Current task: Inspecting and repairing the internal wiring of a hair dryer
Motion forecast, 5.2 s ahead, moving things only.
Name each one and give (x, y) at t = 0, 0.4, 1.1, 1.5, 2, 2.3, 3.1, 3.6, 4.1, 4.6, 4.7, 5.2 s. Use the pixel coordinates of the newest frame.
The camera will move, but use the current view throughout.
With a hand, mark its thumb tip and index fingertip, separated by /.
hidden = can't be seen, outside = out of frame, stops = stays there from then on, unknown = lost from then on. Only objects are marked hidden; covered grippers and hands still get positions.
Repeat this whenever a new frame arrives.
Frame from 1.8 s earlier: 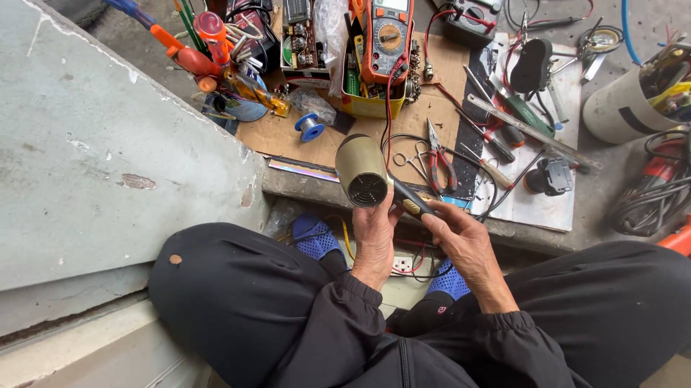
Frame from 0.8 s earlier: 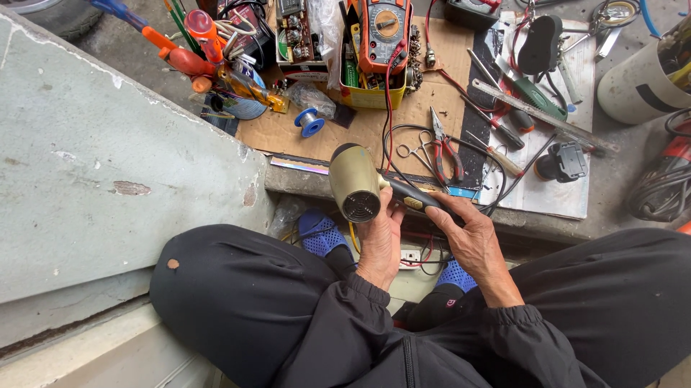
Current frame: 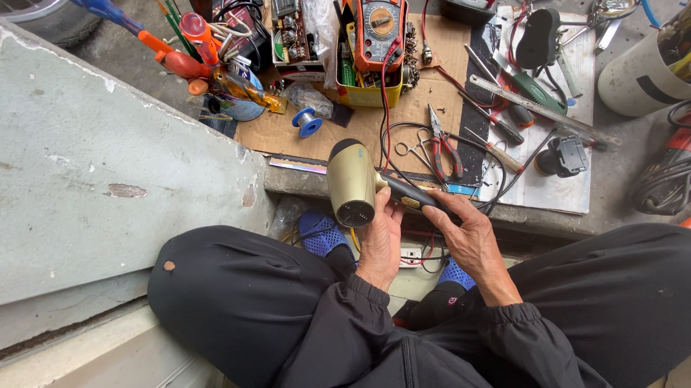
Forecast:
gold and black hair dryer: (361, 183) (361, 183) (363, 183) (362, 183) (362, 182) (362, 182) (378, 171) (382, 172) (387, 173) (393, 171) (389, 171) (376, 168)
left hand: (391, 184)/(372, 172) (390, 185)/(373, 172) (392, 185)/(374, 172) (391, 185)/(374, 170) (391, 184)/(375, 170) (392, 184)/(376, 171) (409, 188)/(398, 175) (413, 190)/(402, 176) (418, 191)/(408, 176) (417, 193)/(412, 180) (415, 193)/(410, 181) (397, 187)/(397, 176)
right hand: (427, 211)/(427, 193) (426, 210)/(427, 191) (425, 210)/(426, 191) (424, 209)/(426, 190) (424, 210)/(426, 191) (423, 209)/(426, 191) (425, 207)/(421, 204) (425, 206)/(428, 215) (425, 206)/(432, 218) (421, 205)/(426, 229) (420, 206)/(426, 228) (414, 218)/(417, 212)

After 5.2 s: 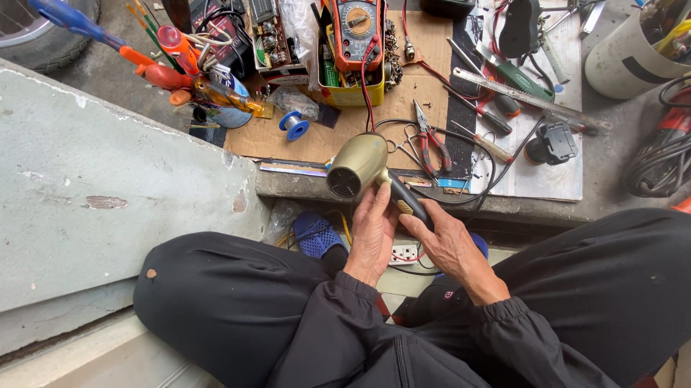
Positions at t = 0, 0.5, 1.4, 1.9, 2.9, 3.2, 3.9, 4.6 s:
gold and black hair dryer: (365, 168) (368, 165) (376, 168) (375, 170) (337, 163) (329, 150) (279, 127) (86, 49)
black power cord with plug: (489, 182) (489, 182) (489, 182) (489, 182) (420, 241) (411, 244) (378, 227) (367, 126)
left hand: (386, 186)/(387, 175) (389, 185)/(386, 177) (394, 191)/(389, 189) (394, 194)/(392, 185) (357, 173)/(369, 162) (332, 170)/(347, 155) (289, 147)/(316, 150) (24, 56)/(130, 34)
right hand: (404, 216)/(408, 210) (405, 209)/(403, 217) (403, 205)/(408, 233) (400, 205)/(407, 232) (414, 242)/(407, 230) (409, 249)/(403, 249) (369, 226)/(363, 226) (500, 73)/(504, 82)

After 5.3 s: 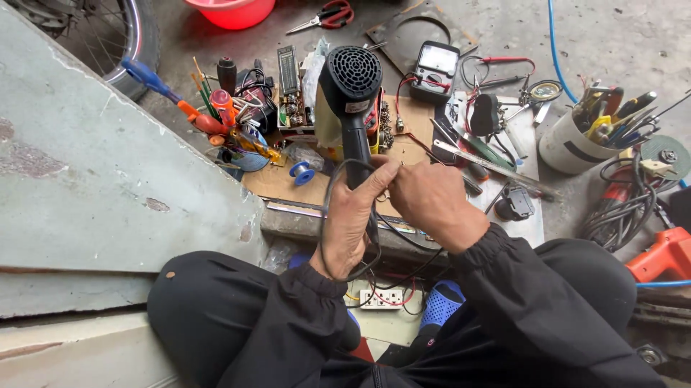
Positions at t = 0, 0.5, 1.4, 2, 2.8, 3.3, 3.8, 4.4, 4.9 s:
gold and black hair dryer: (350, 105) (165, 52) (322, 93) (444, 84) (385, 134) (342, 165) (367, 218) (367, 199) (375, 193)
black power cord with plug: (378, 210) (420, 124) (618, 138) (499, 228) (451, 219) (436, 249) (443, 273) (424, 250) (440, 254)
left hand: (398, 164)/(387, 158) (255, 101)/(248, 117) (369, 148)/(353, 150) (471, 177)/(445, 178) (427, 198)/(412, 203) (387, 217)/(373, 208) (400, 255)/(384, 249) (387, 235)/(374, 223) (387, 233)/(371, 211)
right hand: (397, 182)/(414, 194) (610, 41)/(617, 65) outside (466, 168)/(469, 138) (456, 192)/(434, 159) unknown

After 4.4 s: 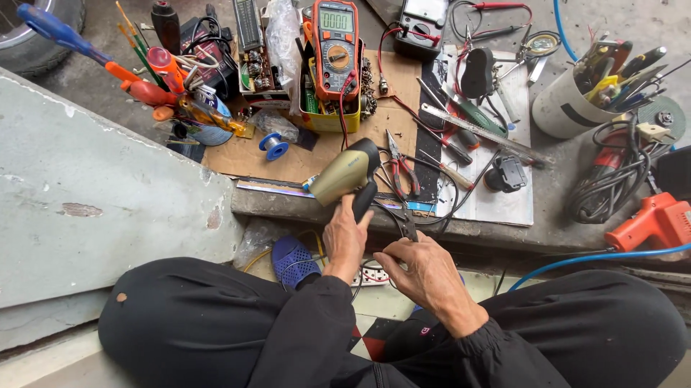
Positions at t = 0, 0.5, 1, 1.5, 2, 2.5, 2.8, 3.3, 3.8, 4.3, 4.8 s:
black power cord with plug: (410, 230) (426, 232) (397, 240) (384, 241) (384, 239) (382, 238) (383, 240) (389, 237) (492, 212) (502, 210) (502, 210)
left hand: (372, 213)/(357, 201) (372, 210)/(354, 187) (397, 242)/(394, 225) (377, 240)/(382, 231) (373, 235)/(382, 232) (371, 234)/(379, 233) (371, 235)/(380, 231) (380, 242)/(384, 226) (361, 223)/(351, 207) (373, 215)/(359, 199) (338, 196)/(342, 203)
right hand: (381, 257)/(384, 262) (395, 248)/(412, 269) (380, 271)/(389, 275) (400, 262)/(392, 253) (399, 262)/(389, 257) (403, 268)/(388, 257) (400, 269)/(389, 257) (401, 266)/(391, 254) (447, 246)/(474, 223) (374, 203)/(371, 202) (374, 197)/(371, 211)

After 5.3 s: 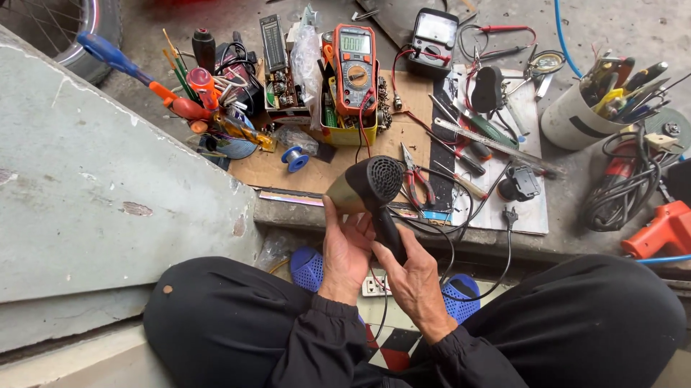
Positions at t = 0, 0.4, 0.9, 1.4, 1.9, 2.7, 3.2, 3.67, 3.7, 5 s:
gold and black hair dryer: (369, 191) (368, 198) (352, 197) (360, 187) (354, 189) (359, 189) (362, 188) (361, 182) stops
left hand: (325, 204)/(351, 201) (338, 207)/(367, 201) (380, 228)/(380, 213) (373, 222)/(379, 205) (375, 214)/(369, 210) (364, 212)/(365, 206) (374, 205)/(370, 203) (343, 176)/(349, 196) stops
right hand: (376, 249)/(384, 227) (387, 249)/(397, 218) (385, 249)/(388, 213) (391, 251)/(400, 227) (380, 255)/(392, 233) (383, 249)/(390, 235) (384, 237)/(392, 217) (386, 231)/(393, 212) (387, 232)/(393, 212) (378, 222)/(384, 204)

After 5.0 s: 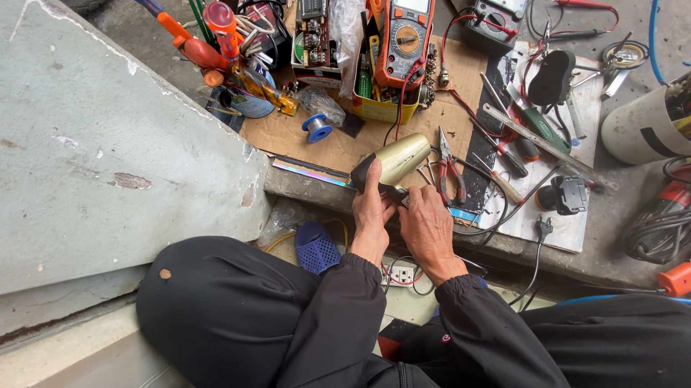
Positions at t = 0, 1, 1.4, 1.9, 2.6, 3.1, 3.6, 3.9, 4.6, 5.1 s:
black hair dryer handle cover: hidden hidden (418, 207) (415, 205) (416, 207) (419, 207) (420, 208) (422, 208) (443, 212) (463, 189)
right hand: (400, 212)/(411, 194) (402, 210)/(413, 188) (422, 231)/(434, 210) (418, 227)/(429, 207) (419, 227)/(431, 209) (420, 227)/(433, 209) (423, 226)/(434, 207) (423, 227)/(435, 208) (432, 224)/(445, 210) (479, 206)/(473, 195)

